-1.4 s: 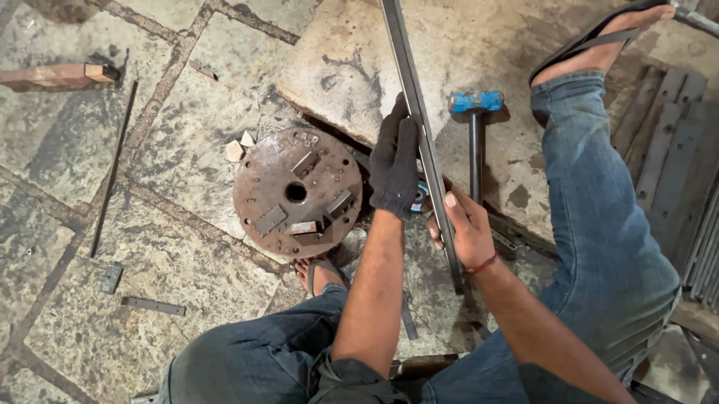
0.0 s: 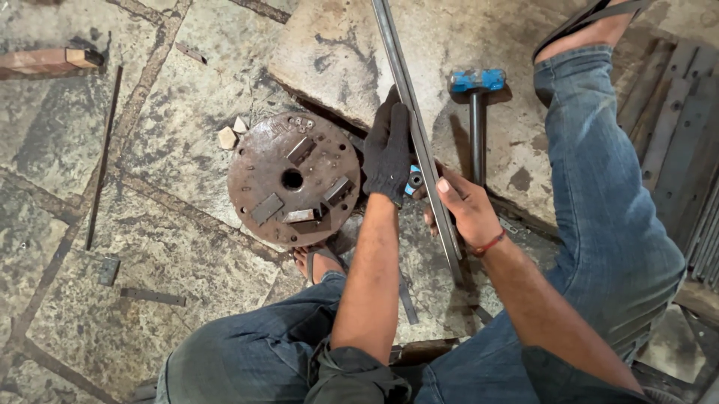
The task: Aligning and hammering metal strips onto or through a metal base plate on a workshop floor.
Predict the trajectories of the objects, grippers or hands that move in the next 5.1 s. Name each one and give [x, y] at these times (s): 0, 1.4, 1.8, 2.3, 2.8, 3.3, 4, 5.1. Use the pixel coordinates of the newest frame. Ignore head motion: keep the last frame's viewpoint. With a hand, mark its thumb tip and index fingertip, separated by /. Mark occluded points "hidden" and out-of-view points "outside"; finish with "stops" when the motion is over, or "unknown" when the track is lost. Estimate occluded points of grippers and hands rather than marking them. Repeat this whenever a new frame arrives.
blue-headed hammer: [477, 130] [477, 130] [477, 130] [477, 130] [486, 129] [427, 120] [429, 121] [427, 136]
flat metal strip with holes: [418, 118] [412, 145] [423, 125] [421, 112] [416, 101] [417, 95] [422, 113] [411, 95]
long narrow steel bar: [417, 135] [402, 181] [404, 212] [420, 219] stops
left hand: [401, 108]/[397, 89] [397, 164]/[391, 157] [409, 210]/[396, 202] [427, 182]/[433, 192] [417, 164]/[416, 181] [414, 150]/[422, 171] [428, 180]/[427, 184] [417, 165]/[417, 183]
right hand: [442, 181]/[427, 165] [416, 204]/[432, 183] [422, 181]/[442, 162] [457, 156]/[473, 136] [488, 168]/[505, 170] [436, 156]/[447, 163] [440, 158]/[449, 174] [443, 170]/[445, 191]

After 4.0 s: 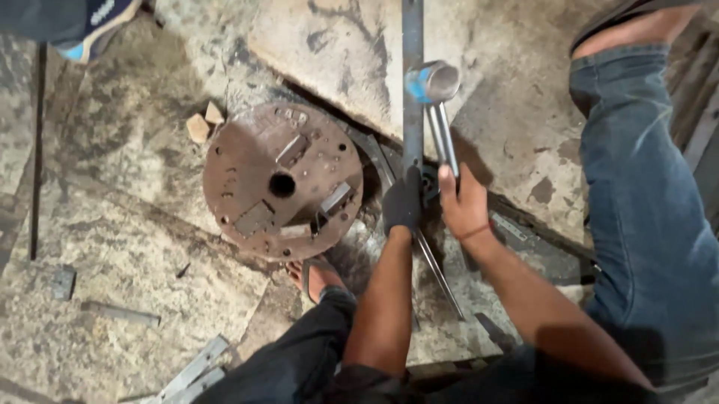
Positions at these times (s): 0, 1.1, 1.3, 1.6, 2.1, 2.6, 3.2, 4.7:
blue-headed hammer: [443, 140] [435, 151] [432, 172] [432, 177] [435, 132] [434, 127] [499, 125] [492, 141]
flat metal strip with holes: [412, 95] [401, 74] [403, 70] [405, 68] [407, 107] [408, 124] [415, 107] [411, 70]
long narrow steel bar: [417, 230] [417, 230] [417, 230] [417, 230] [417, 230] [417, 230] [417, 230] [394, 220]
left hand: [417, 178]/[414, 179] [405, 161]/[402, 176] [409, 161]/[404, 167] [409, 163]/[401, 168] [414, 188]/[415, 198] [417, 205]/[419, 217] [439, 192]/[439, 205] [398, 208]/[392, 211]
right hand: [440, 167]/[445, 179] [441, 178]/[439, 197] [436, 181]/[439, 188] [436, 190]/[441, 211] [439, 151]/[442, 171] [433, 131]/[436, 151] [491, 153]/[505, 146] [422, 164]/[433, 140]

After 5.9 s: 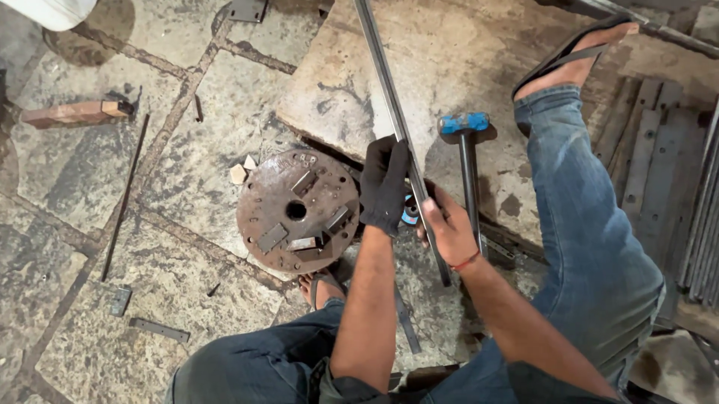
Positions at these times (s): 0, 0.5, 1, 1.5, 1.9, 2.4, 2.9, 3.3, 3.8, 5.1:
flat metal strip with holes: [400, 118] [411, 142] [408, 145] [411, 142] [410, 145] [411, 148] [409, 148] [410, 149] [412, 151] [432, 179]
long narrow steel bar: [401, 137] [408, 161] [405, 164] [409, 161] [409, 164] [409, 167] [409, 168] [408, 168] [409, 170] [411, 253]
left hand: [401, 149]/[400, 145] [407, 155]/[406, 151] [406, 157]/[405, 157] [406, 157]/[407, 157] [401, 157]/[406, 156] [402, 157]/[407, 157] [402, 159]/[406, 159] [404, 161]/[408, 162] [406, 161]/[409, 162] [420, 265]/[412, 267]
right hand: [426, 203]/[420, 184] [436, 202]/[425, 186] [433, 205]/[421, 190] [435, 205]/[426, 189] [438, 205]/[427, 190] [440, 206]/[423, 200] [440, 208]/[426, 193] [438, 212]/[428, 193] [440, 210]/[426, 194] [431, 227]/[447, 214]

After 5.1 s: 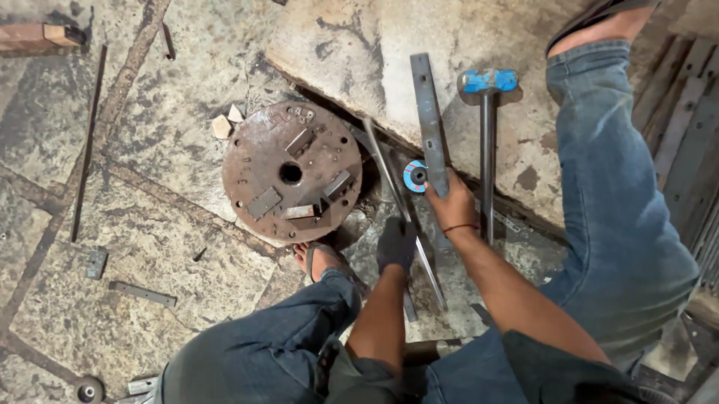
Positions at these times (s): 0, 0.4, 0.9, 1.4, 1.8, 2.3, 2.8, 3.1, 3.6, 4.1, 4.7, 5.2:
blue-headed hammer: [488, 135] [488, 135] [485, 127] [449, 101] [426, 125] [427, 83] [431, 99] [428, 92] [430, 131] [425, 126] [425, 110] [473, 109]
flat metal strip with holes: [430, 130] [430, 125] [417, 94] [422, 92] [423, 84] [420, 103] [420, 104] [415, 101] [417, 80] [417, 80] [416, 120] [413, 122]
left hand: [412, 223]/[402, 225] [417, 193]/[412, 192] [416, 158]/[424, 171] [419, 150]/[419, 167] [418, 151]/[422, 170] [417, 168]/[418, 186] [418, 169]/[421, 193] [414, 165]/[413, 185] [411, 148]/[407, 164] [411, 154]/[411, 170] [415, 191]/[421, 204] [417, 192]/[425, 212]
right hand: [426, 184]/[444, 170] [420, 163]/[442, 143] [482, 173]/[501, 167] [456, 162]/[456, 180] [439, 172]/[444, 191] [438, 132]/[445, 151] [440, 130]/[440, 154] [439, 138]/[441, 158] [440, 162]/[440, 188] [437, 162]/[437, 186] [434, 140]/[434, 160] [466, 138]/[477, 145]

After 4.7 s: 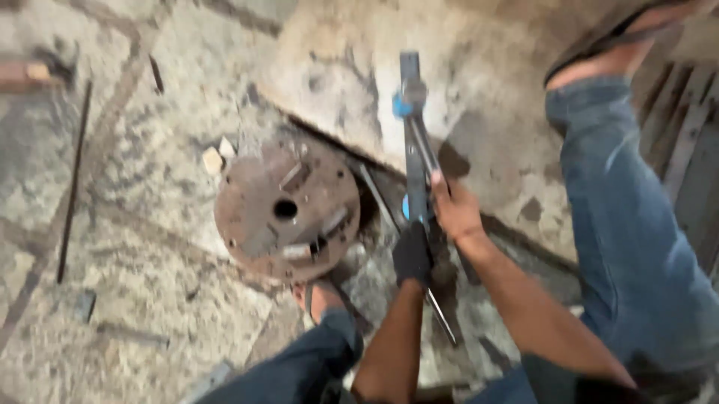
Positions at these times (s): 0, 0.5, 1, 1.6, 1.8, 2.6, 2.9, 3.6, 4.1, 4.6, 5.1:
blue-headed hammer: [427, 155] [475, 146] [478, 139] stops
flat metal strip with holes: [413, 148] [412, 154] [425, 127] [417, 105] [405, 103] [405, 102] [406, 105] [398, 82] [428, 100] [434, 115] [441, 111]
long narrow steel bar: [409, 255] [409, 255] [409, 255] [404, 235] [409, 234] [412, 226] [414, 223] [416, 146] [436, 132] [439, 154] [448, 152]
left hand: [414, 222]/[421, 234] [417, 227]/[426, 245] [453, 214]/[437, 194] [414, 234]/[398, 238] [409, 232]/[398, 234] unknown
right hand: [435, 176]/[434, 193] [466, 169]/[478, 174] [422, 169]/[438, 156] [430, 177]/[431, 167] [425, 182]/[434, 164] [424, 182]/[436, 159] [424, 186]/[434, 162] [426, 193]/[423, 175] [448, 184]/[436, 166] [455, 186]/[439, 169] [458, 188]/[444, 166]

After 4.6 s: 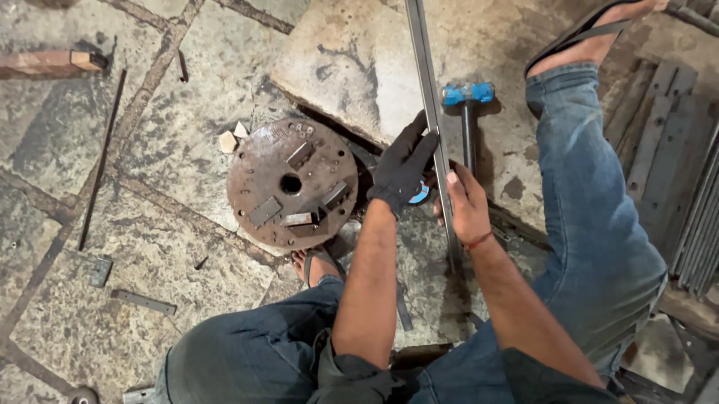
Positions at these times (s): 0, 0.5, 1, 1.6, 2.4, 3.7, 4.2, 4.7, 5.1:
flat metal strip with holes: [434, 112] [439, 108] [437, 114] [440, 123] [438, 113] [465, 110] [431, 97] [437, 104] [432, 105]
long narrow steel bar: [431, 129] [437, 126] [436, 132] [439, 144] [437, 130] [432, 124] [435, 127] [434, 129] [428, 138]
right hand: [453, 174]/[440, 163] [456, 175]/[444, 160] [456, 176]/[444, 161] [461, 176]/[444, 163] [453, 179]/[443, 166] [459, 178]/[475, 162] [444, 183]/[453, 152] stops

